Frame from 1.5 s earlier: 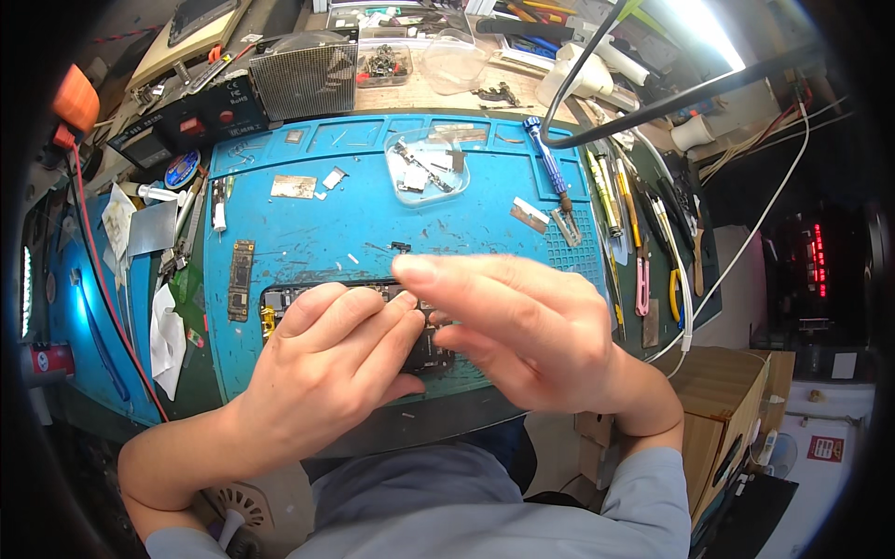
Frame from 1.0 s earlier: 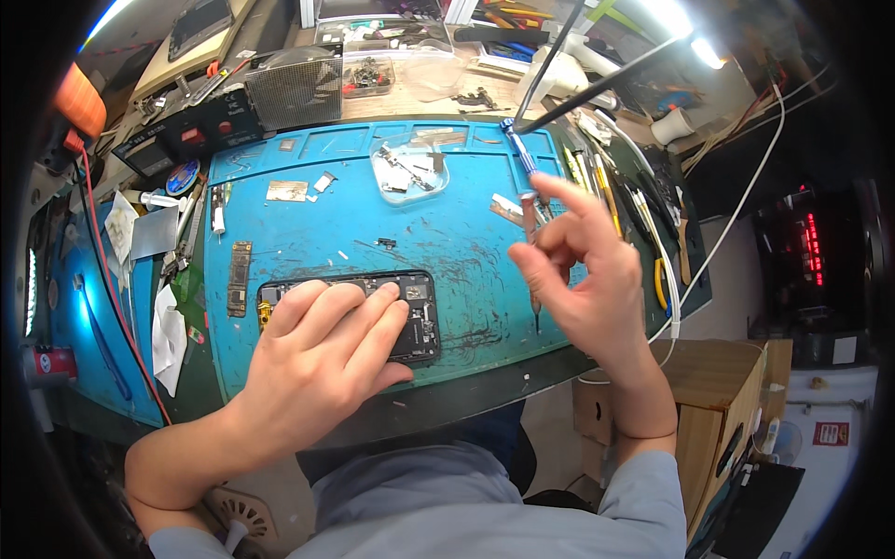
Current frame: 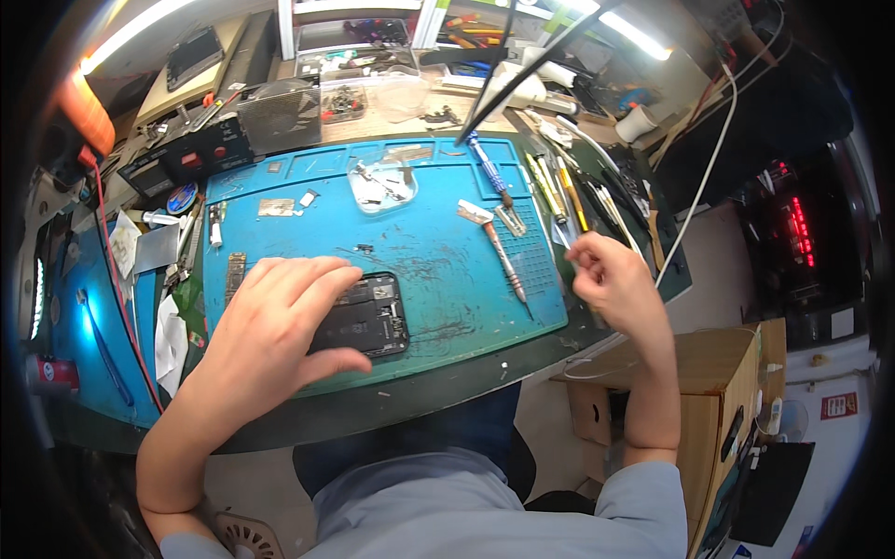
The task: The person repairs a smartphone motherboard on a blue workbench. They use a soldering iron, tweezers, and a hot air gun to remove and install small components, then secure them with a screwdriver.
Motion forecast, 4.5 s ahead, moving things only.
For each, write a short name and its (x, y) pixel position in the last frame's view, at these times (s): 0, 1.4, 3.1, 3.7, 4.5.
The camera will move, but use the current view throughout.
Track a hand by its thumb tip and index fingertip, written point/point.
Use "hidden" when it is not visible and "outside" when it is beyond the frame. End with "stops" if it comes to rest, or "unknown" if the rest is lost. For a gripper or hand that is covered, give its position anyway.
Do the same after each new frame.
metal tweezers with yellow label: (569, 252) (472, 308) (495, 281) (489, 302) (497, 344)
left hand: (346, 344)/(351, 275) (308, 301)/(308, 271) (304, 300)/(308, 271) (308, 301)/(309, 269) (402, 347)/(415, 341)
right hand: (581, 275)/(576, 260) (430, 326)/(417, 299) (448, 289)/(442, 269) (449, 297)/(442, 274) (460, 350)/(444, 332)

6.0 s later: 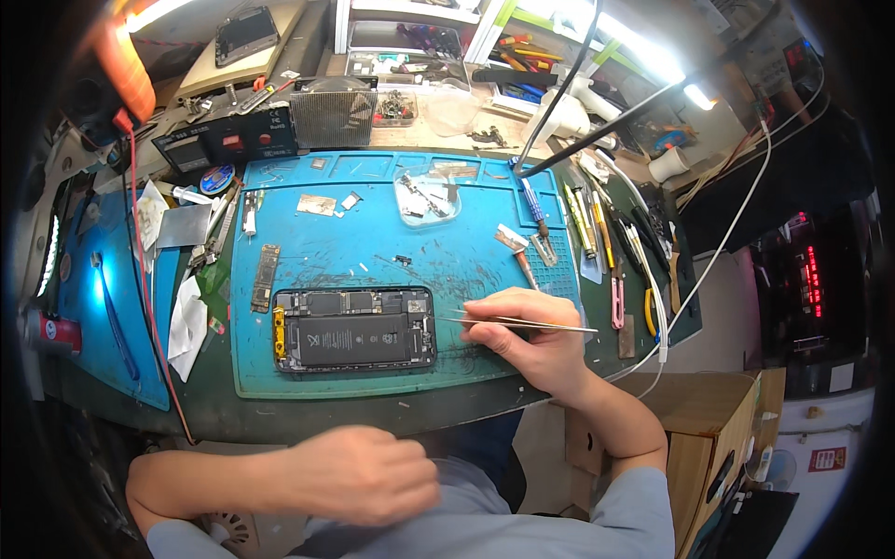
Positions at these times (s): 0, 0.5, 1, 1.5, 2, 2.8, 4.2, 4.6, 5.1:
metal tweezers with yellow label: (523, 324) (510, 325) (514, 318) (509, 317) (531, 316) (575, 316) (584, 318) hidden hidden
blue precision screwdriver: (531, 201) (531, 201) (531, 201) (531, 201) (531, 201) (531, 201) (602, 180) (509, 260) (506, 247)
left hand: (411, 498)/(399, 489) (425, 507)/(422, 482) (424, 507)/(438, 479) (427, 499)/(440, 472) (413, 449)/(428, 427) (446, 304)/(443, 294) (372, 258)/(380, 228) (393, 285)/(406, 252) (393, 282)/(402, 250)
right hand: (472, 332)/(466, 304) (459, 333)/(450, 308) (463, 328)/(459, 307) (455, 331)/(451, 304) (486, 319)/(485, 299) (577, 296)/(574, 271) (596, 171)/(629, 130) (467, 269)/(540, 158) (471, 263)/(548, 149)

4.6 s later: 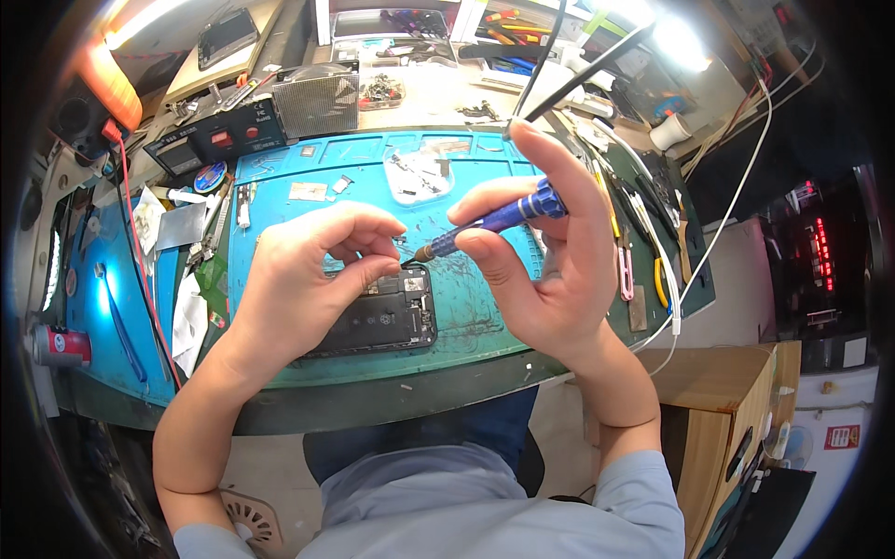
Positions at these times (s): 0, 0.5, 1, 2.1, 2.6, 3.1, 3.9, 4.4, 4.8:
blue precision screwdriver: (492, 224) (489, 211) (475, 220) (487, 230) (466, 262) (463, 258) (464, 263) stops
left hand: (385, 265)/(396, 230) (386, 263)/(392, 229) (388, 268)/(398, 234) (409, 285)/(418, 242) (415, 317)/(416, 302) (412, 315)/(418, 299) (405, 314)/(408, 302) stops
right hand: (454, 239)/(520, 117) (458, 234)/(530, 108) (438, 251)/(506, 110) (454, 256)/(520, 134) (432, 293)/(457, 180) (427, 293)/(450, 182) (425, 297)/(441, 193) (427, 298)/(441, 193) unknown

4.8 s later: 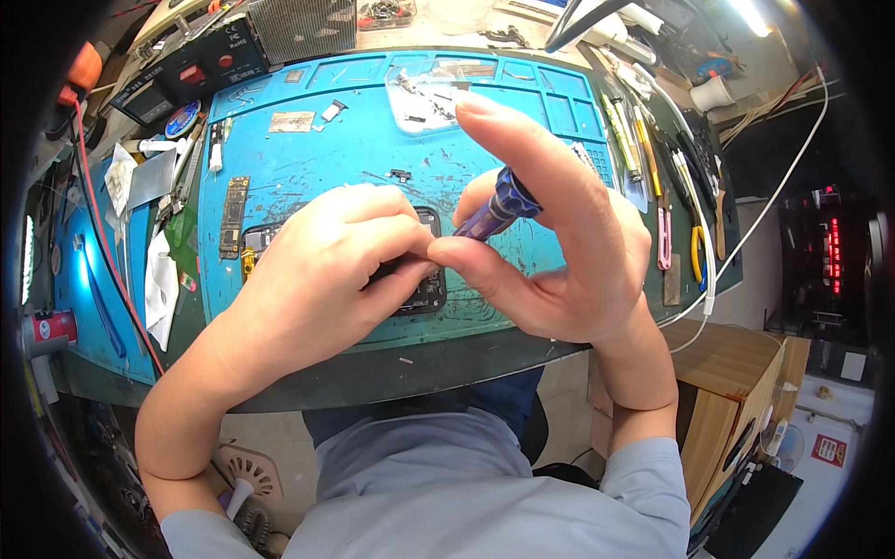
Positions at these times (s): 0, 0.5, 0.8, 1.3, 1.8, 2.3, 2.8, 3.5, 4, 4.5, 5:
blue precision screwdriver: (492, 213) (490, 214) (483, 225) (482, 226) (469, 232) (441, 248) (411, 264) (527, 207) (565, 163) (523, 134) (530, 142)
left hand: (404, 272)/(412, 249) (404, 272)/(415, 247) (415, 270)/(412, 251) (410, 274)/(415, 249) (410, 278)/(415, 249) (394, 280)/(388, 249) (387, 283)/(382, 248) (408, 273)/(418, 241) (389, 232)/(383, 213) (351, 195)/(360, 178) (383, 210)/(379, 180)

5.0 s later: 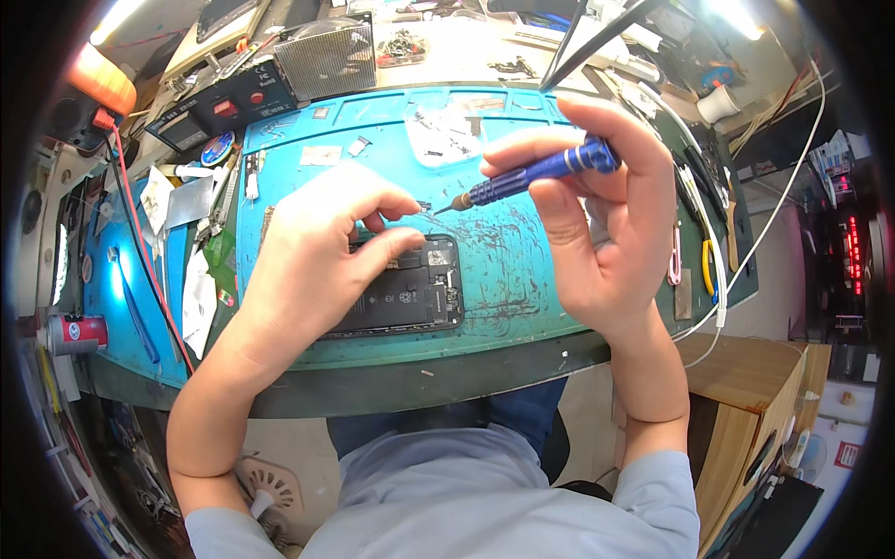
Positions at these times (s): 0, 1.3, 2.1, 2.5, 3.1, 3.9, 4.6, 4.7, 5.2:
blue precision screwdriver: (529, 176) (522, 200) (504, 165) (520, 158) (498, 218) (478, 213) (479, 225) (469, 229) (469, 243)
left hand: (406, 237)/(402, 210) (418, 239)/(413, 227) (395, 213)/(388, 184) (369, 205)/(373, 194) (434, 273)/(440, 252) (429, 274)/(441, 253) (432, 277)/(437, 256) stops
right hand: (525, 188)/(560, 93) (509, 216)/(548, 122) (496, 174)/(576, 53) (535, 137)/(574, 58) (461, 235)/(483, 128) (449, 231)/(449, 144) (453, 265)/(446, 170) (450, 262)/(436, 166) (464, 262)/(439, 183)

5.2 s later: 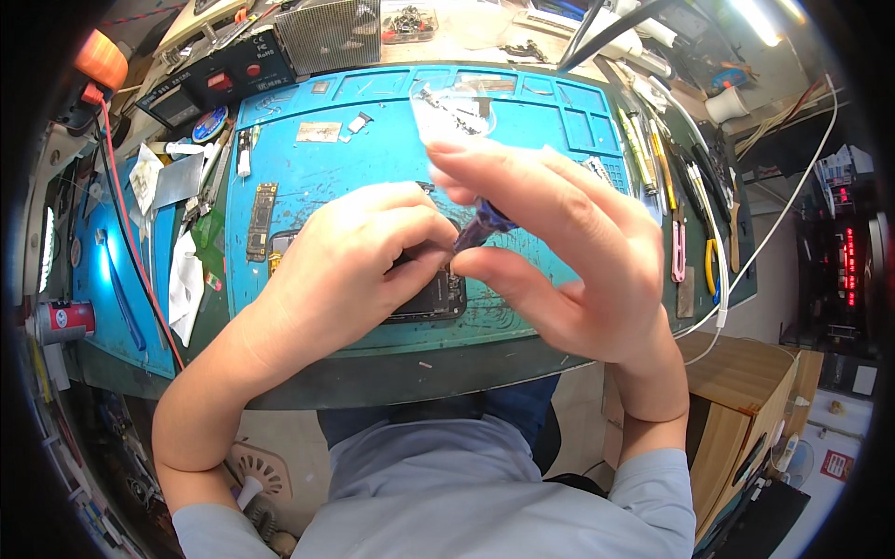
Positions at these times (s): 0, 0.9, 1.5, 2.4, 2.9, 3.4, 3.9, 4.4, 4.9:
blue precision screwdriver: (480, 228) (484, 229) (636, 169) (689, 184) (438, 173) (524, 164) (504, 259) (515, 351) (528, 367)
small black phone bracket: (425, 186) (425, 186) (425, 186) (425, 186) (442, 183) (459, 180) (433, 217) (467, 270) (481, 290)
left hand: (436, 260)/(436, 244) (432, 261)/(436, 246) (429, 250)/(440, 237) (321, 165)/(326, 145) (264, 115)/(259, 107) (395, 188)/(401, 167) (422, 206)/(424, 224) (451, 267)/(459, 278) (428, 251)/(432, 240)
right hand: (473, 249)/(452, 161) (471, 255)/(447, 168) (600, 194)/(618, 78) (653, 149)/(634, 149) (433, 187)/(436, 167) (459, 184)/(455, 162) (469, 241)/(450, 215) (491, 303)/(483, 278) (502, 319)/(497, 291)

